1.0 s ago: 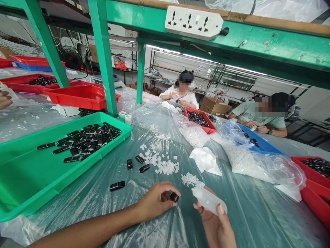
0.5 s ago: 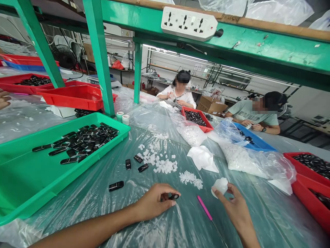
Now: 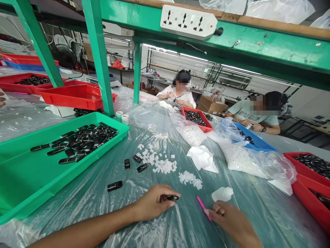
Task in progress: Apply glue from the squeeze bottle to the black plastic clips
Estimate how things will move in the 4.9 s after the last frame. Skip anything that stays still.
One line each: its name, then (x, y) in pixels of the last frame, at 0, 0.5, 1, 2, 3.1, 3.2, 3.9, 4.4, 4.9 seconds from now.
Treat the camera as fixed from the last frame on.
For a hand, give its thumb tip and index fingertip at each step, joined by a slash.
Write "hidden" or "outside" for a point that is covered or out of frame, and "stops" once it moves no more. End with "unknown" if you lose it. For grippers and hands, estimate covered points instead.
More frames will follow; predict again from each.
pink-handled needle tool: (208, 215) (206, 203) (205, 210) hidden (203, 217) (204, 216) (215, 213) stops
black plastic clip: (172, 198) (173, 202) (173, 204) (173, 201) (171, 204) (172, 208) (172, 220) (173, 211) (171, 199)
small white plastic cap: hidden hidden hidden hidden hidden hidden hidden (170, 172) (177, 195)
left hand: (176, 203)/(183, 197) (177, 207)/(184, 202) (177, 210)/(186, 208) (178, 206)/(184, 203) (176, 210)/(184, 206) (176, 215)/(185, 211) (175, 231)/(185, 225) (177, 221)/(185, 216) (178, 205)/(173, 213)
right hand: (210, 206)/(218, 218) (203, 201)/(203, 204) (207, 211)/(208, 207) unknown

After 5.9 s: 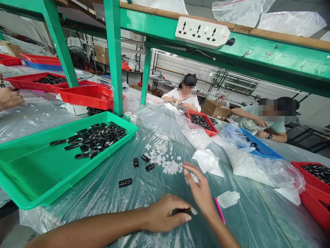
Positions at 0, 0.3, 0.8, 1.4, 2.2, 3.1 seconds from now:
black plastic clip: (183, 211) (181, 209) (182, 216) (184, 203) (182, 200) (183, 196)
bunch of small white plastic pieces: (172, 167) (170, 167) (172, 178) stops
small white plastic cap: (194, 211) (192, 210) (192, 218) (191, 204) (189, 200) hidden
left hand: (192, 215)/(197, 217) (190, 219)/(196, 215) (191, 225)/(195, 223) (190, 207)/(194, 211) (189, 202)/(185, 215) (184, 185)/(188, 204)
right hand: (185, 173)/(181, 167) (165, 165)/(166, 163) (181, 177)/(179, 173) (195, 184)/(192, 186) (192, 195)/(190, 201) (191, 189)/(185, 188)

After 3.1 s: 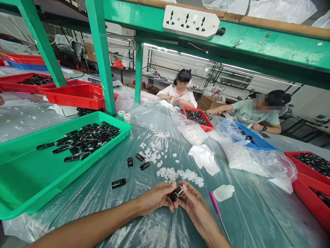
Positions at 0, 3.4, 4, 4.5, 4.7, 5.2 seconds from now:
black plastic clip: (130, 162) (130, 162) (130, 162) (135, 165) (131, 174) (125, 168)
black plastic clip: (140, 157) (140, 157) (140, 157) (142, 162) (140, 174) (133, 170)
black plastic clip: (145, 166) (145, 166) (145, 166) (145, 165) (141, 178) (140, 177)
left hand: (177, 182)/(182, 201) (132, 199)/(154, 207) (137, 163)/(139, 159) (144, 169)/(147, 161) (138, 179)/(145, 170) (129, 169)/(135, 162)
right hand: (185, 185)/(179, 185) (143, 247)/outside outside outside outside outside

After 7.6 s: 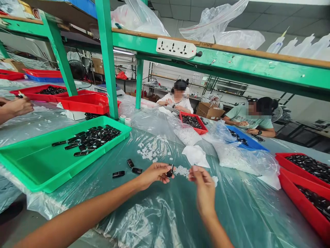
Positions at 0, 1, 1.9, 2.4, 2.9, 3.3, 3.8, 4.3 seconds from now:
translucent glue squeeze bottle: (214, 181) (207, 169) (190, 186) (189, 188) stops
black plastic clip: (170, 172) (168, 180) (167, 182) stops
left hand: (173, 166)/(176, 171) (172, 187)/(174, 182) (171, 187)/(174, 183) (171, 189)/(174, 186) (171, 188)/(174, 185) (171, 190)/(171, 186) (170, 187)/(175, 187) (170, 188)/(172, 187)
right hand: (195, 169)/(193, 169) (207, 170)/(202, 166) (190, 181)/(186, 181) (187, 184)/(188, 182) stops

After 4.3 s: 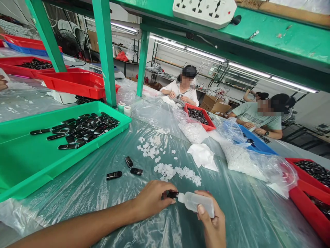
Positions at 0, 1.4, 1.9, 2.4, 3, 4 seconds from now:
translucent glue squeeze bottle: (197, 203) (203, 203) (200, 208) (201, 207) (200, 211) (200, 211)
right hand: (200, 202)/(197, 195) (206, 200)/(202, 195) (197, 208)/(198, 200) (201, 203)/(200, 199) (197, 209)/(198, 203) (198, 207)/(198, 201)

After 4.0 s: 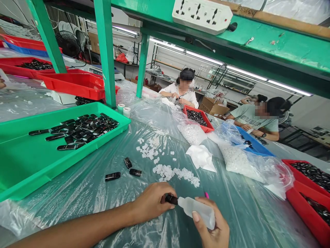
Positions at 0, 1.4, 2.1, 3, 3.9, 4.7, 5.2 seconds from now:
translucent glue squeeze bottle: (198, 211) (199, 211) (212, 190) (219, 190) stops
pink-handled needle tool: (211, 207) (211, 207) hidden hidden (205, 213) hidden hidden
left hand: (176, 207)/(177, 203) (177, 207)/(177, 200) (177, 205)/(180, 200) (177, 206)/(181, 202) (179, 214)/(185, 211) (178, 212)/(182, 208) (179, 212)/(183, 209)
right hand: (196, 207)/(196, 202) (197, 209)/(197, 203) (216, 195)/(208, 187) unknown

